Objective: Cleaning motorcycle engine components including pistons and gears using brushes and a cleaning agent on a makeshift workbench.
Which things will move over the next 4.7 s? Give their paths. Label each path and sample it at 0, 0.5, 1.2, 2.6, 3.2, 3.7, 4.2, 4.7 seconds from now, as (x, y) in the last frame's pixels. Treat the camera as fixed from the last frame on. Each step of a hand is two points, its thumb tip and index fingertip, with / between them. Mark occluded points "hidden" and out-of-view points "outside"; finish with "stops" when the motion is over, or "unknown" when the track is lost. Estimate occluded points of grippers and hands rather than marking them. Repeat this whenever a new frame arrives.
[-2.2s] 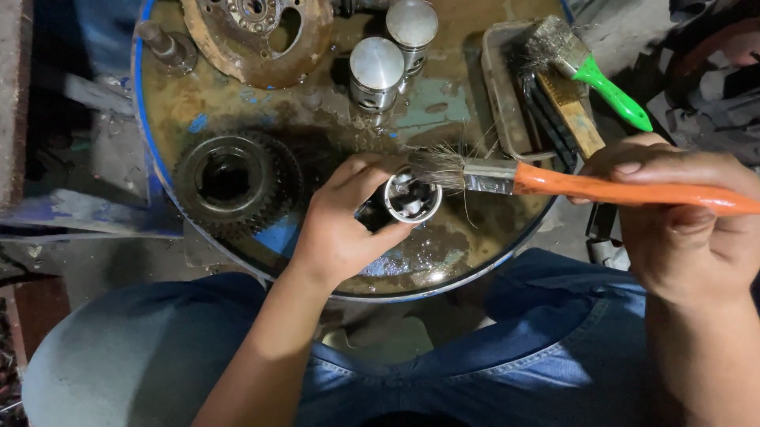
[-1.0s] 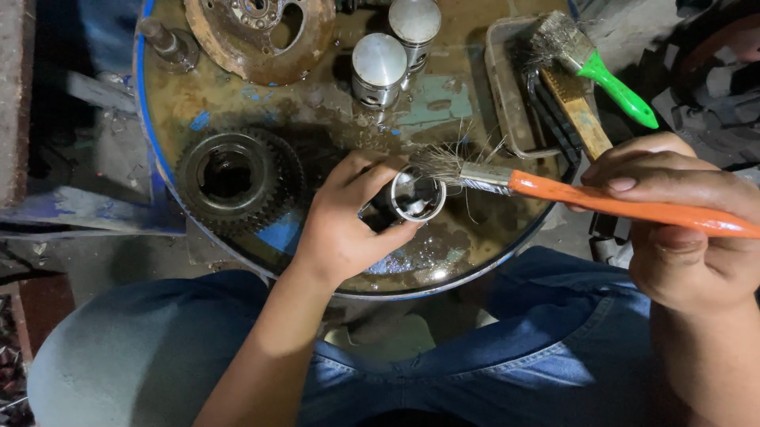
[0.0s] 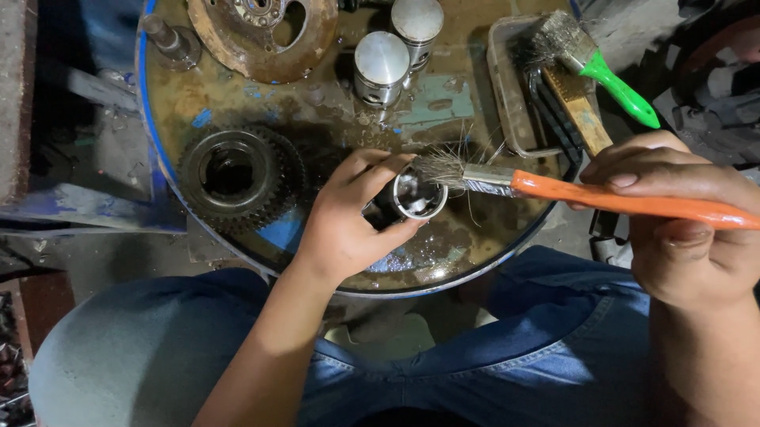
orange-handled paintbrush: (578, 193) (618, 119) (534, 149) (609, 103) (586, 138) (590, 186) stops
left hand: (422, 214)/(412, 161) (423, 220)/(414, 163) (422, 217)/(413, 165) (423, 221)/(413, 164) (422, 220)/(411, 164) (424, 216)/(407, 182) (423, 217)/(413, 167) (424, 217)/(413, 174)
right hand: (691, 230)/(624, 184) (729, 127)/(660, 98) (538, 202)/(530, 161) (672, 80)/(633, 90) (716, 143)/(640, 120) (717, 203)/(647, 164) (720, 221)/(646, 177) (713, 224)/(640, 177)

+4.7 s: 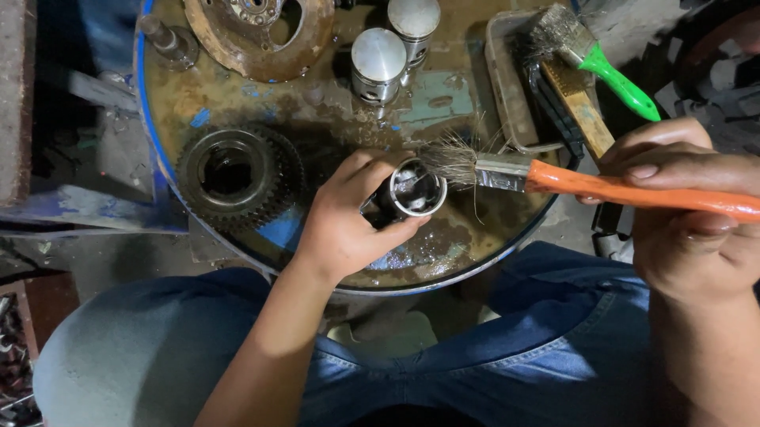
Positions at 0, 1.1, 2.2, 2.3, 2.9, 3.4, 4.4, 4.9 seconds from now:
orange-handled paintbrush: (584, 184) (583, 184) (558, 121) (539, 125) (526, 125) (529, 120) (607, 80) (592, 147)
right hand: (711, 215)/(638, 169) (725, 237)/(644, 181) (559, 158)/(574, 132) (541, 164)/(553, 132) (536, 164)/(531, 131) (540, 161)/(533, 123) (688, 64)/(632, 82) (726, 150)/(642, 125)

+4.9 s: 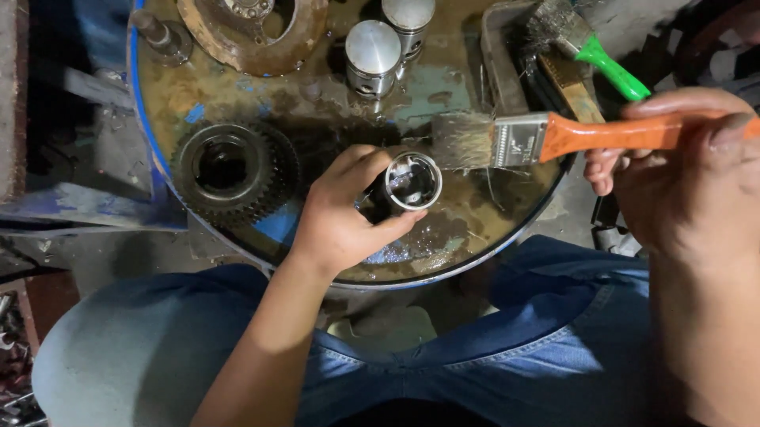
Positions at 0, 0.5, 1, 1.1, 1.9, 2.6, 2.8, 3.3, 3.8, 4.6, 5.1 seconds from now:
orange-handled paintbrush: (588, 135) (580, 166) (583, 170) (583, 170) (576, 182) (568, 184) (554, 165) (553, 112) (536, 122) (583, 106) (572, 149)
left hand: (418, 209)/(399, 166) (419, 207)/(406, 167) (418, 205)/(404, 164) (418, 205)/(404, 163) (418, 210)/(405, 161) (417, 207)/(406, 159) (419, 207)/(401, 162) (418, 207)/(398, 151) (417, 209)/(401, 153) (410, 205)/(402, 156) (408, 205)/(402, 160)
right hand: (722, 136)/(638, 112) (716, 200)/(632, 150) (720, 210)/(641, 159) (717, 212)/(638, 161) (700, 234)/(629, 176) (683, 228)/(612, 176) (654, 187)/(593, 154) (560, 143)/(563, 116) (540, 156)/(543, 132) (711, 90)/(641, 85) (713, 184)/(649, 143)

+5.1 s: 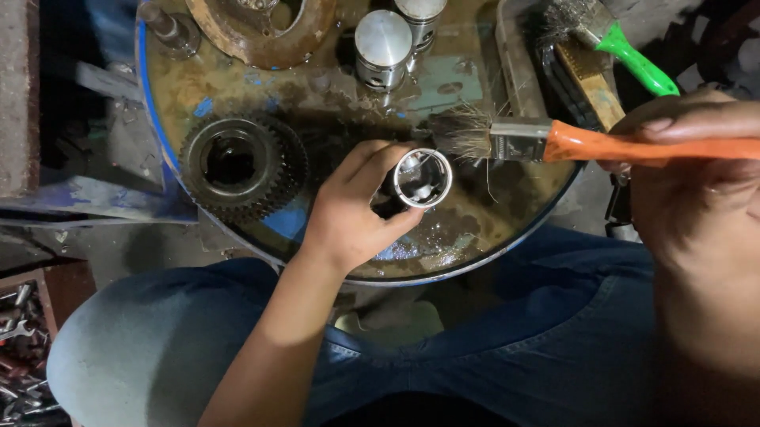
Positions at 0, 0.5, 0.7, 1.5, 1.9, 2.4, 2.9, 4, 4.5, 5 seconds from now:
silver metal piston: (413, 183) (412, 181) (412, 181) (402, 170) (409, 174) (420, 186) (410, 179) (407, 183) (397, 183) (393, 174)
orange-handled paintbrush: (591, 145) (584, 158) (583, 161) (549, 163) (475, 199) (450, 209) (440, 208) (448, 191) (441, 177) (448, 159)
left hand: (417, 201)/(412, 156) (424, 203)/(413, 153) (424, 202)/(409, 155) (409, 179)/(396, 156) (413, 195)/(401, 141) (418, 208)/(418, 152) (411, 197)/(403, 142) (408, 202)/(402, 147) (403, 210)/(397, 148) (400, 199)/(393, 138)
right hand: (746, 183)/(674, 138) (681, 186)/(629, 146) (674, 199)/(625, 160) (617, 173)/(572, 152) (494, 252)/(481, 208) (449, 249)/(425, 207) (434, 241)/(426, 206) (447, 214)/(440, 203) (441, 193)/(429, 178) (456, 155)/(443, 153)

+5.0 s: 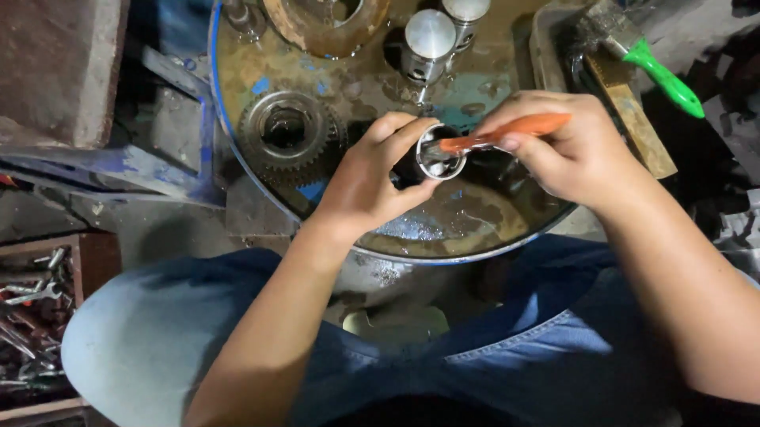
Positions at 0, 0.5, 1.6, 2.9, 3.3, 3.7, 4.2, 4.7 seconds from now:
silver metal piston: (431, 157) (438, 141) (449, 130) (456, 117) (443, 108) (431, 77) hidden hidden
orange-handled paintbrush: (487, 139) (493, 135) (519, 108) (527, 97) (574, 67) (615, 51) (630, 40) (645, 37)
left hand: (435, 181)/(434, 123) (440, 171)/(450, 111) (447, 160)/(462, 95) (455, 151)/(470, 79) (430, 133)/(457, 76) (401, 104)/(440, 44) unknown
right hand: (496, 133)/(482, 135) (495, 142)/(488, 136) (534, 103)/(514, 106) (542, 87)/(525, 92) (630, 44)/(582, 53) (699, 34)/(642, 33) (708, 29)/(656, 48) (733, 33)/(686, 43)

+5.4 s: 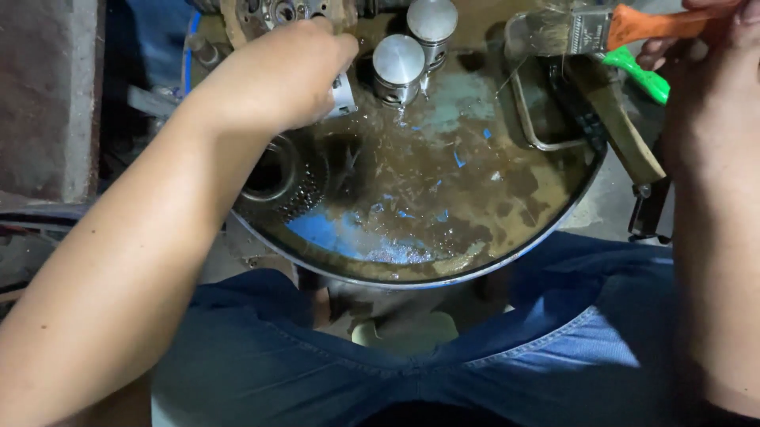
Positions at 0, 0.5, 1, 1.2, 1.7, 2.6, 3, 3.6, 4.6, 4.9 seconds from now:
silver metal piston: (336, 93) (334, 98) (336, 101) (341, 96) (347, 81) stops
orange-handled paintbrush: (641, 26) (635, 31) (634, 34) (639, 31) (642, 33) (627, 39) (628, 41) (629, 53) (656, 48) (659, 46)
dark steel gear: (268, 168) (268, 168) (268, 168) (268, 168) (268, 168) (268, 168) (268, 168) (261, 172) (201, 108) (246, 80)
left hand: (320, 95)/(333, 76) (321, 135)/(335, 73) (318, 140)/(334, 75) (322, 131)/(340, 69) (341, 122)/(351, 52) (311, 184)/(279, 83) (297, 210)/(250, 99) (288, 209)/(278, 149) (201, 99)/(206, 114) (214, 61)/(247, 75)
right hand: (754, 11)/(683, 15) (737, 16)/(687, 10) (738, 16)/(689, 10) (741, 13)/(696, 9) (754, 11)/(696, 8) (712, 23)/(668, 17) (720, 25)/(670, 13) (714, 33)/(666, 26) (730, 29)/(685, 31) outside/(703, 37)

